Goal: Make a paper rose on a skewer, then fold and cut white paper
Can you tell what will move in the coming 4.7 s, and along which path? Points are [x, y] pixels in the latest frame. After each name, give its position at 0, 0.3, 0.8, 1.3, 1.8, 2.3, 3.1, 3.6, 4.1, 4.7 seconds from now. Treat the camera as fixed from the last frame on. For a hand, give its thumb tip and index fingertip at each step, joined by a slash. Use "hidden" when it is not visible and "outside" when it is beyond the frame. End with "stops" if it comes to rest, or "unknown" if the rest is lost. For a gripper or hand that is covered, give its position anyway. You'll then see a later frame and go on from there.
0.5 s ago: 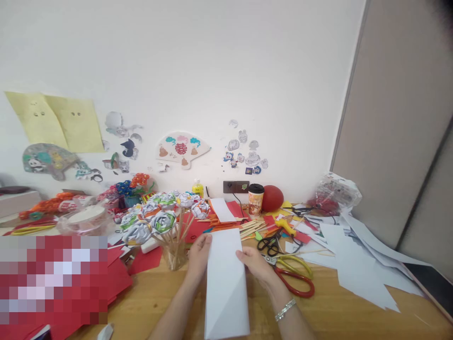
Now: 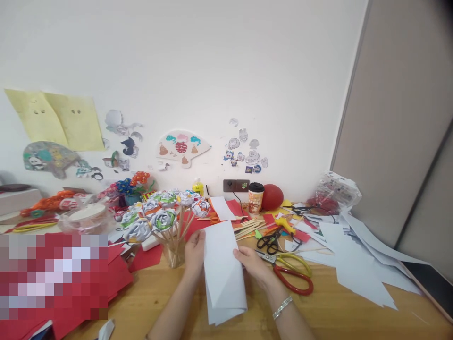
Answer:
folded white paper sheet: [224, 271] [224, 268] [223, 259] [231, 241] [227, 238] [240, 236] [234, 230] stops
right hand: [232, 251]/[229, 258] [231, 255]/[229, 262] [233, 252]/[232, 256] [239, 240]/[238, 237] [236, 242]/[240, 233] [243, 242]/[243, 235] stops

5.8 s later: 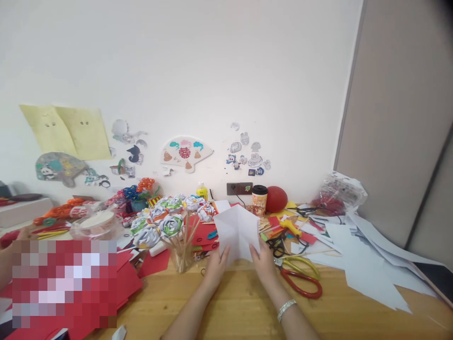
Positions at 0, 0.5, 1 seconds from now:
folded white paper sheet: [238, 233] [233, 243] [248, 273]
left hand: [230, 247]/[231, 241] [235, 249]/[239, 243] [245, 264]/[250, 263]
right hand: [250, 245]/[248, 238] [239, 253]/[238, 236] [247, 225]/[251, 226]

